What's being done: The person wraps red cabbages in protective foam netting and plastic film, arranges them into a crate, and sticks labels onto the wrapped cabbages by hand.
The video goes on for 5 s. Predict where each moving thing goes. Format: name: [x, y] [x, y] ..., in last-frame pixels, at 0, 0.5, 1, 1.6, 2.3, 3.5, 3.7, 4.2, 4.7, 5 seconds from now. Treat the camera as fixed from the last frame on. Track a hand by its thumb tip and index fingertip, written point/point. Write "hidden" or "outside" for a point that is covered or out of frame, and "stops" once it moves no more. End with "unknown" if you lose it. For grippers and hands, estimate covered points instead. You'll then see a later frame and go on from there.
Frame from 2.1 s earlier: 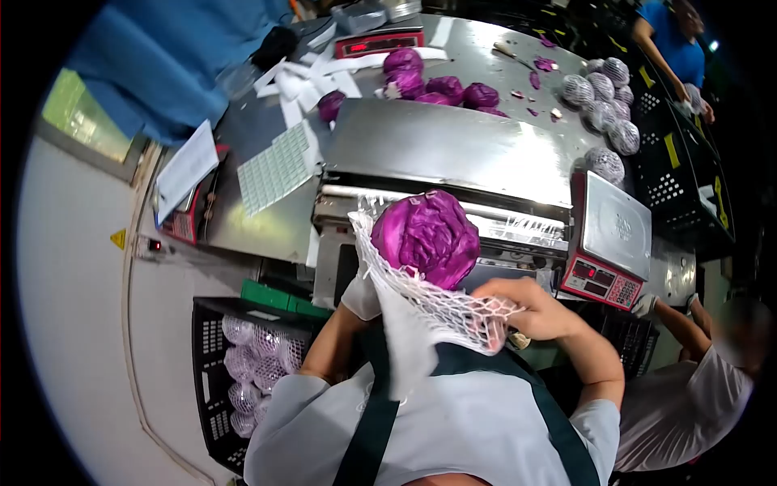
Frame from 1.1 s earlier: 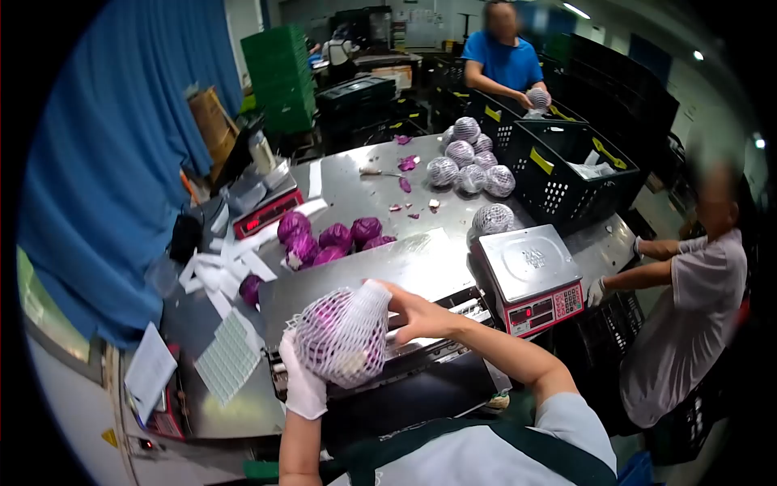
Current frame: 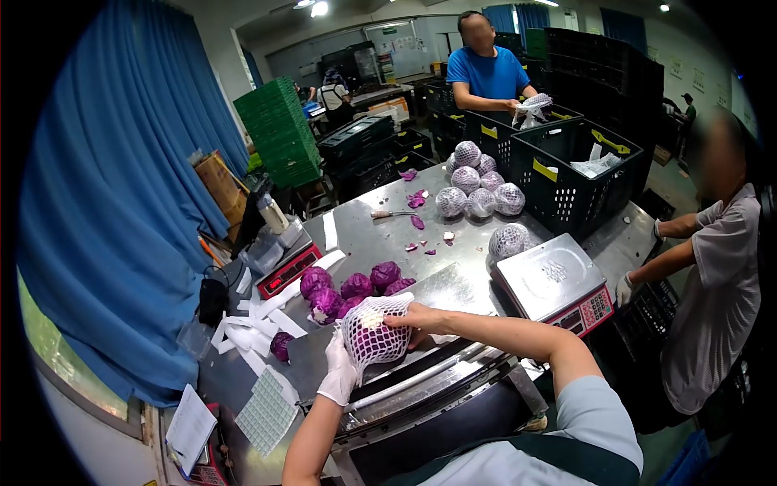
large red cabbage: [375, 332] [376, 331] [377, 331] [377, 331] [377, 332] [375, 332] [375, 332] [375, 332] [373, 328] [388, 352]
white foam net sleeve: [375, 332] [376, 331] [377, 331] [377, 331] [377, 332] [375, 332] [375, 332] [375, 332] [373, 328] [388, 352]
clear plastic film sheet: hidden hidden hidden hidden hidden hidden [403, 384] [404, 372] [376, 331] [389, 352]
right hand: [385, 321]/[384, 322] [386, 321]/[385, 322] [386, 321]/[384, 324] [386, 322]/[382, 321] [386, 321]/[384, 322] [439, 350]/[426, 331] [461, 362]/[449, 363] [490, 314]/[478, 315] [401, 347]/[388, 296] [415, 366]/[406, 328]

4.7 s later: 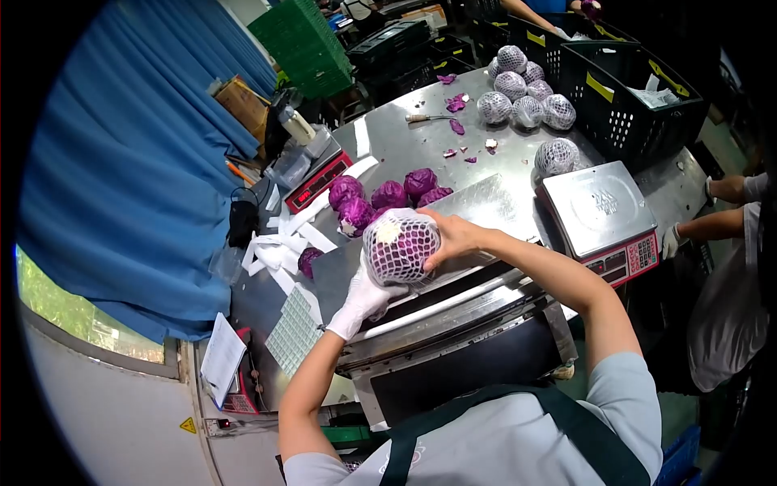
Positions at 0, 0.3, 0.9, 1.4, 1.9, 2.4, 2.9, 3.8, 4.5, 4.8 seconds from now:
large red cabbage: [401, 247] [414, 279] [458, 406] [477, 394] [467, 453] [487, 485] [556, 402] outside outside hidden
white foam net sleeve: [401, 247] [414, 279] [458, 406] [474, 395] [467, 453] outside [556, 402] outside outside hidden
clear plastic film sheet: [403, 249] [421, 289] [467, 393] [470, 392] [467, 451] [487, 485] [557, 402] outside outside hidden
left hand: [404, 291]/[375, 246] [394, 316]/[388, 297] [419, 411]/[429, 422] [419, 377]/[416, 382] [477, 401]/[487, 384] [463, 411]/[477, 400] [448, 425]/[463, 418] outside [373, 411]/[367, 405] [427, 384]/[427, 381]
right hand: [430, 270]/[419, 209] [441, 298]/[436, 249] [500, 403]/[511, 406] [525, 349]/[535, 360] [488, 392]/[512, 397] outside [559, 358]/[535, 382] [418, 465]/[415, 460] [450, 398]/[450, 391] [458, 271]/[462, 259]

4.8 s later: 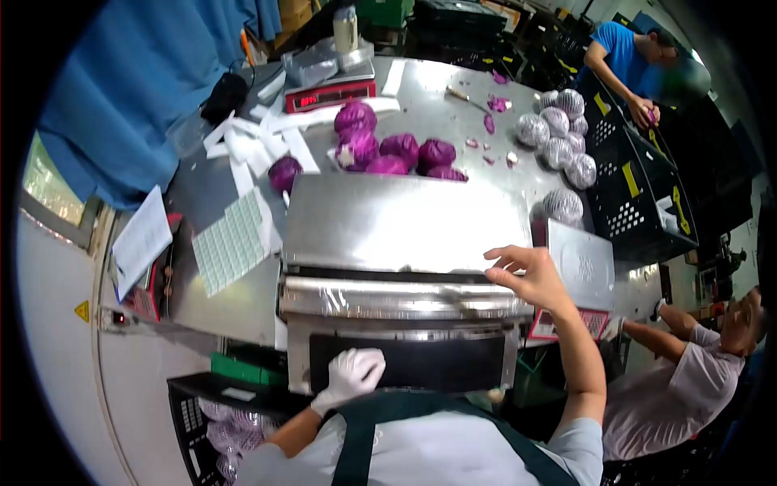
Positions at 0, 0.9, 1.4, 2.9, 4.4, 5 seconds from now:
oval red cabbage: [356, 119] [356, 119] [356, 119] [519, 147] [588, 283] [587, 278]
left hand: [379, 365]/[380, 361] [348, 366]/[344, 354] [331, 364]/[327, 354] [377, 367]/[377, 362] [277, 305]/[280, 297] [252, 149]/[259, 145]
right hand: [486, 273]/[488, 261] [344, 163]/[346, 126] [301, 160]/[298, 126] [539, 141]/[526, 132] [593, 292]/[605, 290] [429, 377]/[433, 367]

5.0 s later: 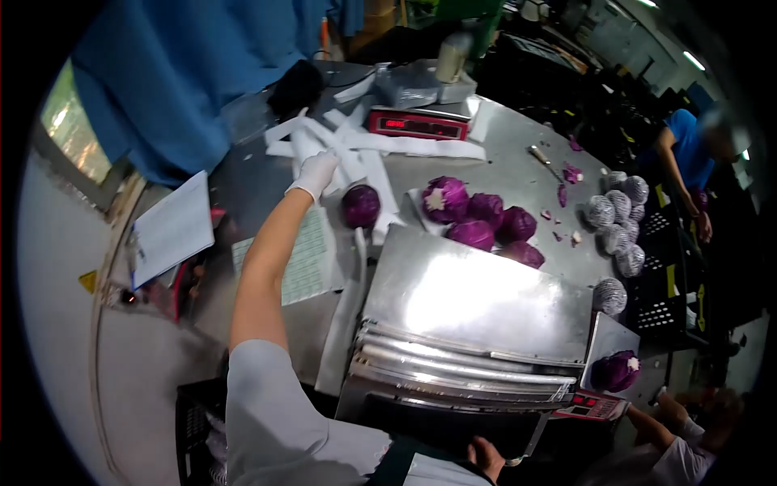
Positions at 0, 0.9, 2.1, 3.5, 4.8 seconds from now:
oval red cabbage: [616, 371] [616, 371] [616, 371] [611, 375] [448, 463]
white foam net sleeve: [310, 148] [486, 450] [543, 458] [610, 370] [443, 452]
left hand: [329, 165]/[337, 161] [538, 425]/[544, 407] [601, 427]/[597, 428] [627, 349]/[607, 348] [433, 437]/[465, 421]
right hand: [472, 446]/[479, 438] [568, 434]/[593, 419] [578, 454]/[570, 447] [622, 384]/[616, 374] [524, 428]/[509, 441]

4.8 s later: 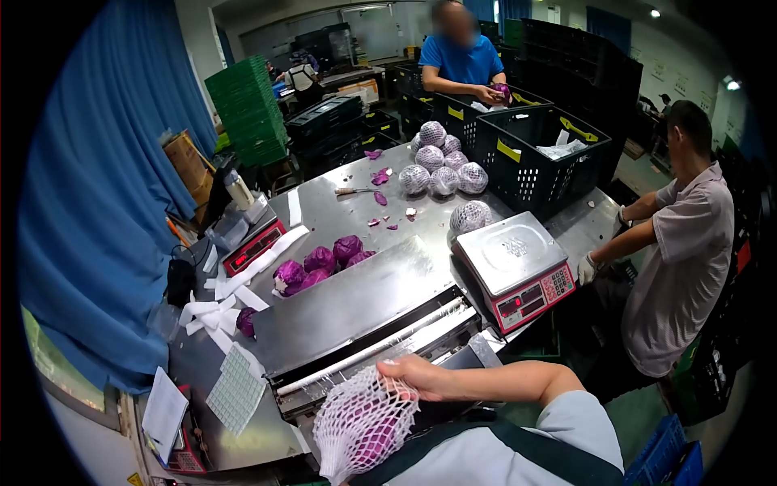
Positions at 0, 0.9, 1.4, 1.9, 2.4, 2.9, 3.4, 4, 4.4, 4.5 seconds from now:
oval red cabbage: [368, 428] [347, 295] [353, 296] [348, 292] [348, 292] [348, 292] [346, 287] [413, 418] [408, 420] [415, 420]
white foam net sleeve: [363, 423] [346, 295] [351, 295] [348, 292] [348, 292] [348, 292] [346, 287] [413, 418] [408, 420] [415, 420]
clear plastic film sheet: hidden hidden hidden hidden [385, 344] [377, 331] [346, 294] [403, 410] [406, 414] [409, 417]
left hand: [318, 408]/[341, 387] [319, 283]/[319, 271] [302, 293]/[296, 279] [330, 312]/[318, 285] [340, 374]/[344, 370] [263, 369]/[269, 374] [344, 324]/[328, 278] [374, 408]/[398, 422] [378, 457]/[379, 457] [361, 443]/[363, 452]
right hand: [375, 361]/[375, 378] [340, 269]/[351, 263] [351, 264]/[357, 264] [380, 264]/[375, 271] [424, 335]/[424, 327] [472, 295]/[468, 301] [370, 309]/[357, 256] [417, 388]/[427, 419] [448, 420]/[469, 424] [448, 387]/[472, 396]

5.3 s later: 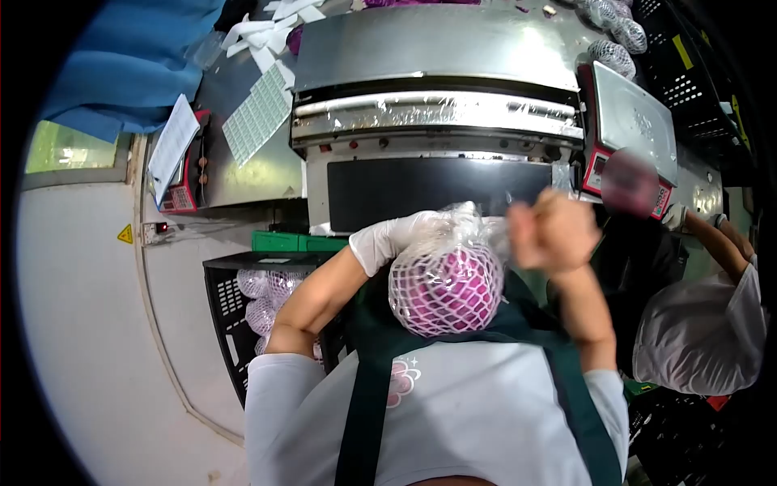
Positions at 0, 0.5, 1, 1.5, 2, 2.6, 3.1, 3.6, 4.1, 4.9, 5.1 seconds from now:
oval red cabbage: [447, 287] [434, 323] [461, 244] [287, 361] [328, 407] stops
white foam net sleeve: [447, 287] [434, 323] [461, 244] [287, 361] [328, 407] stops
clear plastic film sheet: [452, 275] [436, 316] [467, 240] [287, 361] [327, 407] stops
stack of green and yellow labels: [542, 249] [542, 249] [542, 249] [542, 249] [542, 249] [542, 249] [540, 254] [459, 359] [341, 426] [285, 432] [277, 422]
single green and yellow label: hidden hidden hidden hidden hidden hidden hidden [460, 348] [293, 405] [241, 294] [235, 301]
left hand: [466, 214]/[492, 222] [460, 221]/[481, 226] [347, 256]/[371, 244] [271, 373]/[273, 356] [306, 408]/[314, 406] [371, 295]/[369, 283] [539, 268]/[536, 265] [452, 371]/[450, 367] [354, 434]/[346, 422] [301, 440]/[297, 434] [294, 433]/[290, 425]
right hand: [513, 196]/[538, 225] [323, 341]/[333, 318] [435, 186]/[401, 200] [278, 319]/[260, 298] [332, 306]/[329, 297] [414, 310]/[411, 302] [521, 324]/[519, 317] [495, 363]/[477, 331] [281, 397]/[285, 390] [249, 302]/[232, 290] [245, 311]/[230, 298]

